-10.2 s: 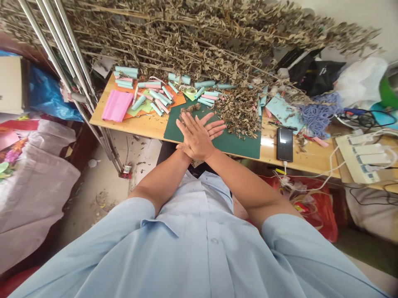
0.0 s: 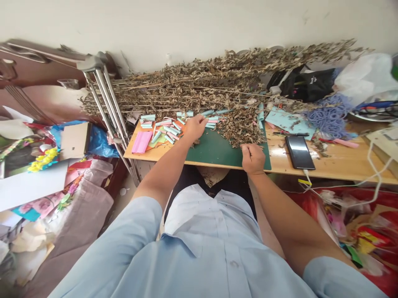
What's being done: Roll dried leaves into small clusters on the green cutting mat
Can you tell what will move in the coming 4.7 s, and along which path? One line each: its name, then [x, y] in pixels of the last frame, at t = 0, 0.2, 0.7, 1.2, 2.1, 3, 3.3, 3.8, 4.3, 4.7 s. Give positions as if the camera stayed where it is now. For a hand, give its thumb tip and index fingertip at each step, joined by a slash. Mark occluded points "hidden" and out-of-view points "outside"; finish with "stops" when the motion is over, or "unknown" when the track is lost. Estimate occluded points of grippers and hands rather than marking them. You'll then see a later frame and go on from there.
left hand: [208, 119]/[205, 125] [213, 129]/[209, 132] [205, 126]/[203, 131] [202, 152]/[202, 154] [194, 133]/[196, 134] [196, 152]/[192, 156] [196, 152]/[191, 156] [196, 151]/[192, 155] stops
right hand: [245, 147]/[240, 148] [246, 147]/[241, 148] [248, 148]/[242, 149] [245, 150]/[240, 150] [240, 152]/[239, 152] [239, 150]/[238, 154] [239, 150]/[238, 155] [238, 150]/[238, 155] [239, 141]/[238, 138] [231, 118]/[238, 113]

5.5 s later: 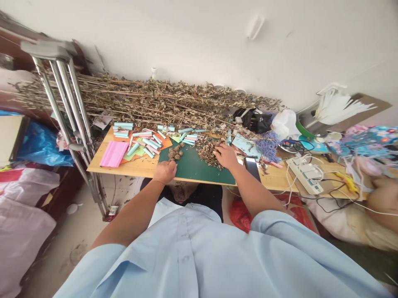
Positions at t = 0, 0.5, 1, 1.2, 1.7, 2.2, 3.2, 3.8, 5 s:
pile of loose dried leaves: [211, 151] [212, 152] [210, 152] [210, 152] [211, 153] [211, 153] [210, 156] [212, 156] [210, 160]
right hand: [214, 151]/[214, 148] [215, 141]/[216, 136] [207, 135]/[212, 133] [209, 135]/[212, 135] [212, 145]/[211, 142] [210, 138]/[212, 136] [202, 140]/[205, 134] [208, 143]/[207, 142] [198, 147]/[196, 138]

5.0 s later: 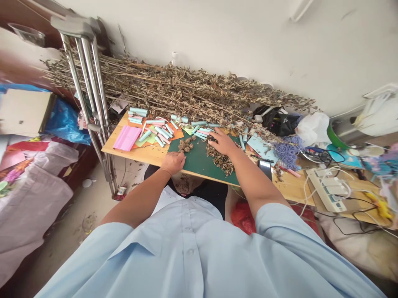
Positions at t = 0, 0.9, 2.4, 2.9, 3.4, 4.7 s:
right hand: [210, 142]/[209, 133] [212, 137]/[209, 137] [203, 130]/[204, 129] [200, 128]/[203, 130] [204, 126]/[202, 129] [212, 132]/[212, 127]

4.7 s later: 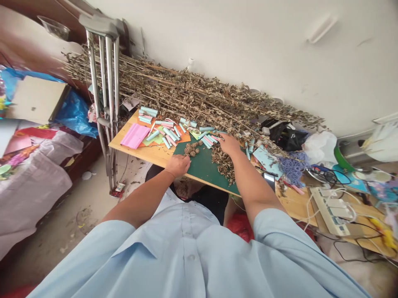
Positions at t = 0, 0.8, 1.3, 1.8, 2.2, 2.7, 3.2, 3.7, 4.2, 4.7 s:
right hand: [220, 138]/[219, 134] [218, 137]/[219, 138] [229, 151]/[227, 148] [216, 136]/[217, 134] [225, 139]/[226, 142] [227, 146]/[224, 145] [208, 147]/[207, 143] [210, 148]/[207, 144] [210, 147]/[208, 144] [215, 151]/[213, 146]

